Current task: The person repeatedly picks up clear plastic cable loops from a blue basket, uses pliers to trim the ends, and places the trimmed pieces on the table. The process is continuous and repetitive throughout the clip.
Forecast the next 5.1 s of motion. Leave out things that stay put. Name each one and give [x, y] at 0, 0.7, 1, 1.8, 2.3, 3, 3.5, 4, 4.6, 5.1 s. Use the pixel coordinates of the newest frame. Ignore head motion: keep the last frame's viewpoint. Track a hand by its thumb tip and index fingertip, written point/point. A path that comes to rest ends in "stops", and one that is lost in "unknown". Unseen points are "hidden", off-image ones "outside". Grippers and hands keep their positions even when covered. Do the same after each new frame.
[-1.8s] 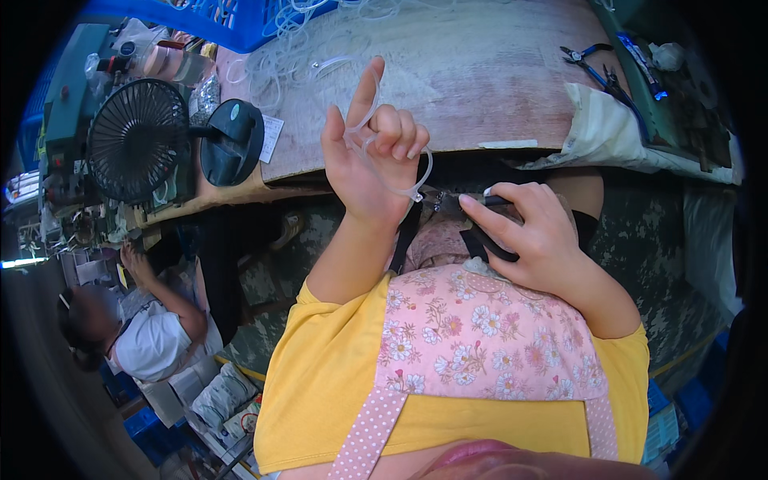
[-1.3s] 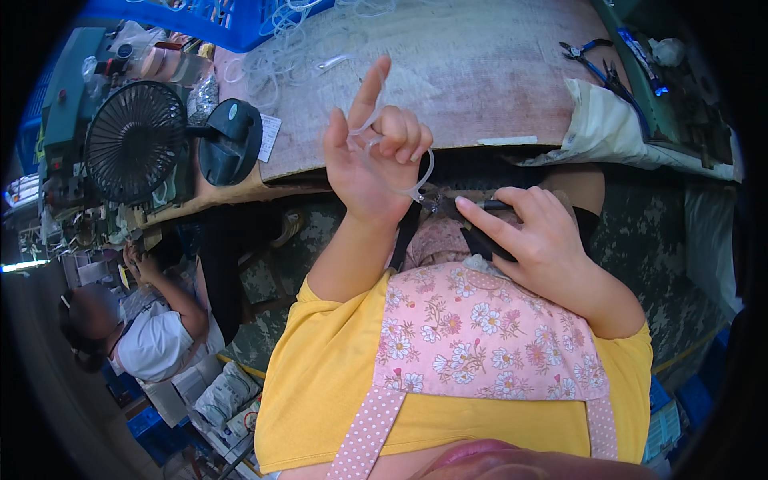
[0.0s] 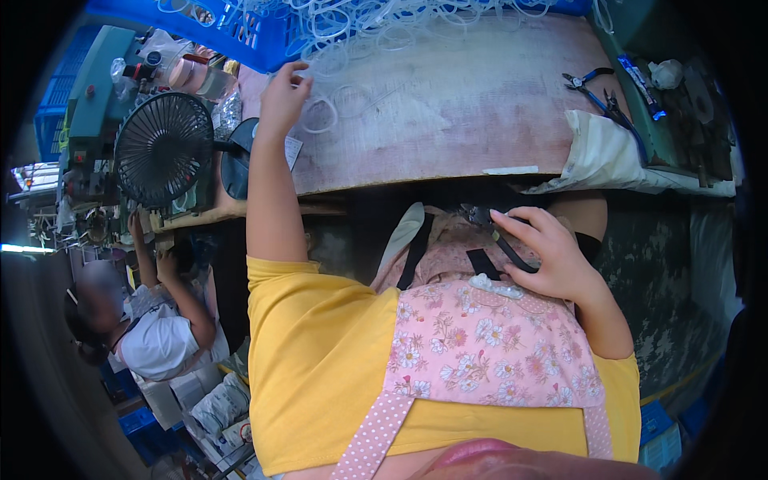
black-handled cutting pliers: [494, 228] [496, 186] [465, 141] [465, 221] [460, 221] [465, 222] [465, 229] [497, 174] [538, 218] [511, 215]
clear plastic eyeglass frame: [314, 106] [361, 124] [390, 164] [364, 141] [350, 148] [405, 134] [399, 130] [454, 125] hidden hidden
left hand: [311, 78]/[304, 69] [359, 111]/[354, 88] [384, 136]/[391, 127] [341, 162]/[355, 121] [332, 179]/[336, 130] [379, 143]/[407, 110] [343, 171]/[394, 110] [428, 158]/[432, 112] [418, 185]/[430, 152] [366, 88]/[372, 72]
right hand: [511, 264]/[495, 215] [494, 242]/[481, 171] [479, 180]/[449, 134] [487, 256]/[463, 208] [488, 253]/[457, 214] [497, 252]/[461, 211] [490, 265]/[458, 210] [557, 215]/[483, 166] [565, 267]/[524, 203] [539, 251]/[504, 203]

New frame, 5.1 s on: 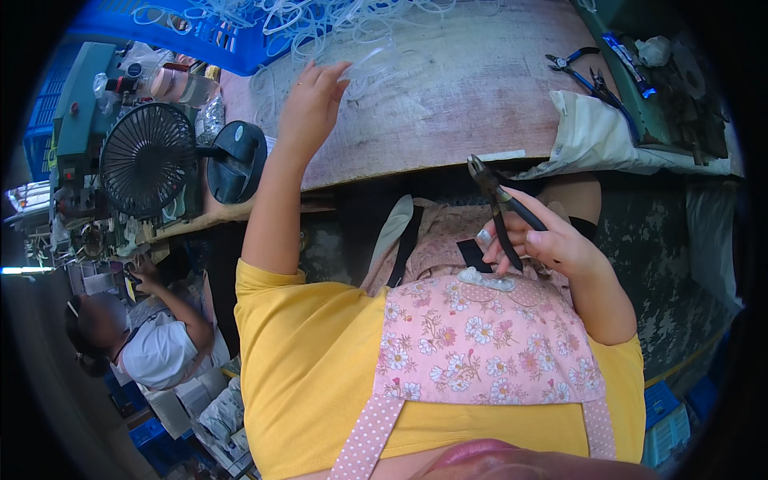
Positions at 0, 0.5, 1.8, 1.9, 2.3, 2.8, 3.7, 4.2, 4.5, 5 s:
black-handled cutting pliers: [498, 202] [458, 187] [471, 208] [463, 216] [484, 257] [452, 224] [505, 159] [476, 173] [490, 193] [458, 218]
clear plastic eyeglass frame: [358, 66] [389, 106] [387, 127] [390, 126] [397, 197] [347, 150] [434, 142] [440, 125] [370, 135] [336, 148]
left hand: [344, 83]/[349, 66] [389, 134]/[382, 90] [351, 143]/[396, 92] [355, 141]/[399, 89] [424, 202]/[372, 126] [311, 147]/[362, 97] [420, 150]/[433, 142] [422, 161]/[405, 112] [374, 151]/[350, 96] [352, 185]/[311, 106]
right hand: [529, 238]/[491, 190] [476, 231]/[462, 163] [493, 248]/[469, 195] [494, 249]/[464, 206] [532, 316]/[454, 240] [490, 258]/[450, 218] [515, 223]/[495, 145] [478, 236]/[470, 161] [492, 244]/[484, 162] [491, 254]/[457, 211]

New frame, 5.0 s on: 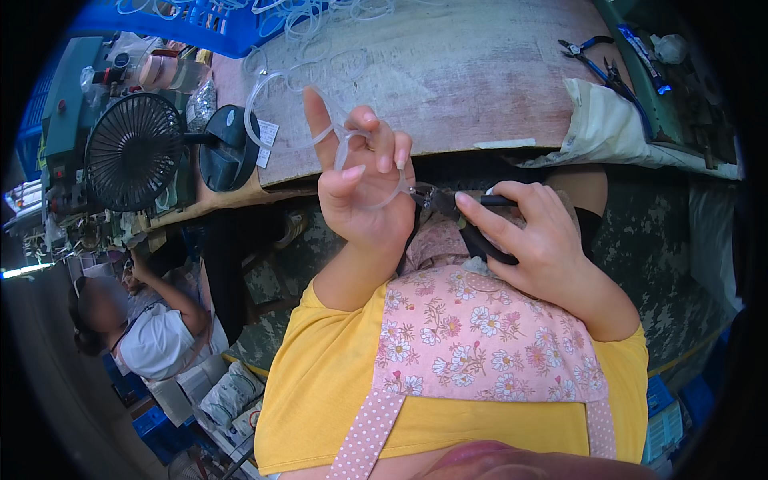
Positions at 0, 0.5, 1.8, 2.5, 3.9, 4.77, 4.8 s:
black-handled cutting pliers: [463, 210] [467, 205] [493, 226] [472, 190] [459, 204] [476, 244] [481, 251]
clear plastic eyeglass frame: [330, 134] [354, 119] [455, 184] [421, 154] [345, 118] [410, 172] [401, 187]
left hand: [348, 176]/[302, 88] [352, 156]/[343, 68] [439, 169]/[459, 133] [395, 156]/[407, 152] [354, 169]/[339, 85] [396, 193]/[360, 95] [432, 215]/[344, 104]
right hand: [496, 248]/[462, 203] [495, 240]/[464, 198] [514, 259]/[488, 212] [487, 229]/[461, 165] [495, 238]/[454, 199] [507, 287]/[459, 218] [511, 304]/[460, 227]

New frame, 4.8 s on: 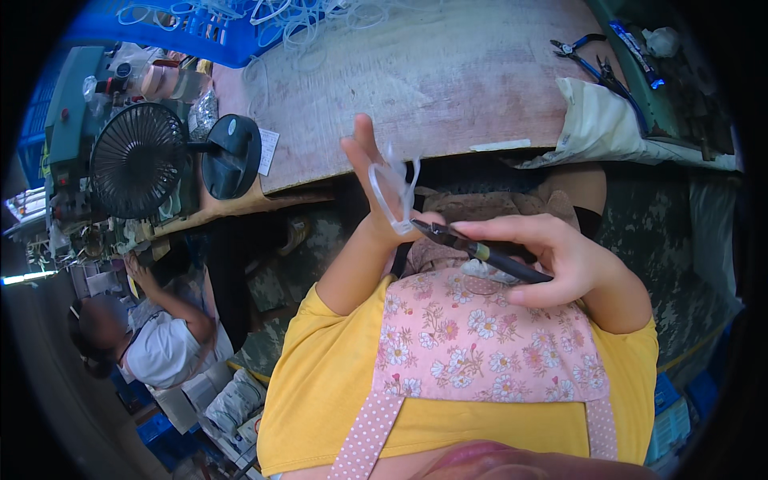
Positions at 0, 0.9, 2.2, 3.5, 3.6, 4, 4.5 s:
black-handled cutting pliers: [478, 251] [463, 217] [494, 222] [459, 220] [458, 219] [472, 223] [462, 208]
clear plastic eyeglass frame: [397, 190] [341, 146] hidden hidden hidden hidden hidden
clear plastic eyeglass frame: hidden hidden [251, 77] [336, 148] [336, 147] [423, 130] [340, 138]
left hand: [428, 216]/[340, 112] [336, 136]/[339, 81] [268, 77]/[252, 77] [266, 160]/[302, 82] [266, 158]/[301, 80] [332, 182]/[334, 92] [328, 130]/[325, 72]
right hand: [509, 302]/[456, 228] [492, 248]/[454, 209] [505, 258]/[480, 216] [493, 253]/[453, 215] [492, 252]/[452, 214] [497, 259]/[462, 211] [489, 243]/[455, 200]

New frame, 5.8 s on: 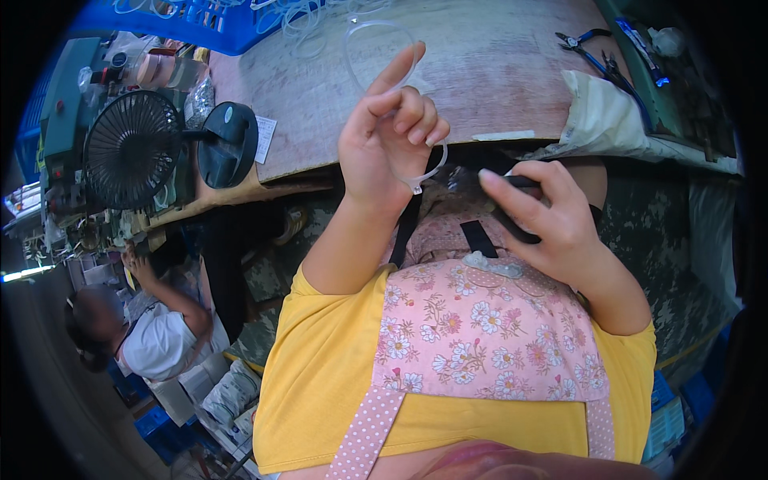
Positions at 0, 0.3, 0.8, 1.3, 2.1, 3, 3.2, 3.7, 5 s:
black-handled cutting pliers: [486, 192] [470, 198] [535, 187] [548, 57] [543, 79] stops
dark blue-handled cutting pliers: [622, 79] [622, 79] [622, 79] [622, 79] [622, 79] [622, 79] [610, 72] [612, 58] [479, 184]
blue-and-black-handled nippers: [582, 46] [582, 46] [582, 46] [582, 46] [573, 48] [546, 37] [554, 45] stops
clear plastic eyeglass frame: [396, 102] [426, 112] [478, 163] hidden hidden hidden hidden hidden hidden
clear plastic eyeglass frame: hidden hidden hidden hidden outside outside [486, 2] [451, 25] [339, 112]
left hand: [387, 93]/[418, 45] [414, 100]/[449, 59] [474, 182]/[489, 156] outside outside [496, 22]/outside [479, 31]/[475, 8] [460, 30]/[446, 20] [315, 133]/[327, 71]
right hand: [508, 223]/[480, 176] [506, 226]/[469, 199] [531, 211]/[532, 146] [548, 88]/[555, 43] [578, 69]/[570, 23] [537, 42]/[549, 30] [610, 85]/[613, 77] [628, 81]/[630, 69] [483, 242]/[475, 146]

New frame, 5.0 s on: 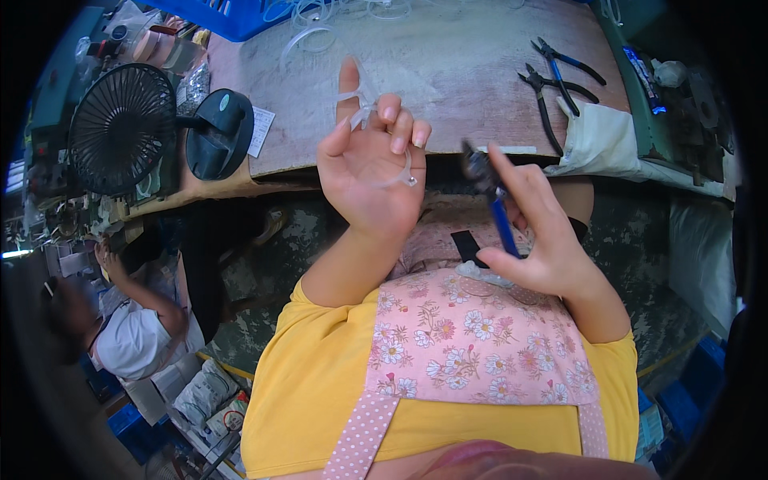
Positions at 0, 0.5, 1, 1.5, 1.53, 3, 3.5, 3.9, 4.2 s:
dark blue-handled cutting pliers: [493, 194] [467, 211] [464, 216] [491, 200] [509, 185] [476, 219] [517, 201] [535, 146] [536, 130]
clear plastic eyeglass frame: [356, 108] [331, 123] [327, 131] [357, 114] [357, 112] [363, 125] hidden hidden hidden
clear plastic eyeglass frame: hidden hidden hidden hidden hidden hidden hidden [426, 4] [429, 73]
left hand: [331, 127]/[347, 65] [306, 158]/[296, 72] [305, 177]/[287, 79] [328, 139]/[343, 56] [328, 138]/[345, 56] [359, 125]/[373, 64] outside outside [427, 77]/[412, 46]
right hand: [488, 251]/[490, 157] [495, 246]/[464, 199] [496, 253]/[463, 206] [507, 231]/[485, 183] [509, 228]/[492, 180] [501, 249]/[475, 204] [509, 249]/[516, 168] [523, 197]/[530, 118] [519, 163]/[524, 114]

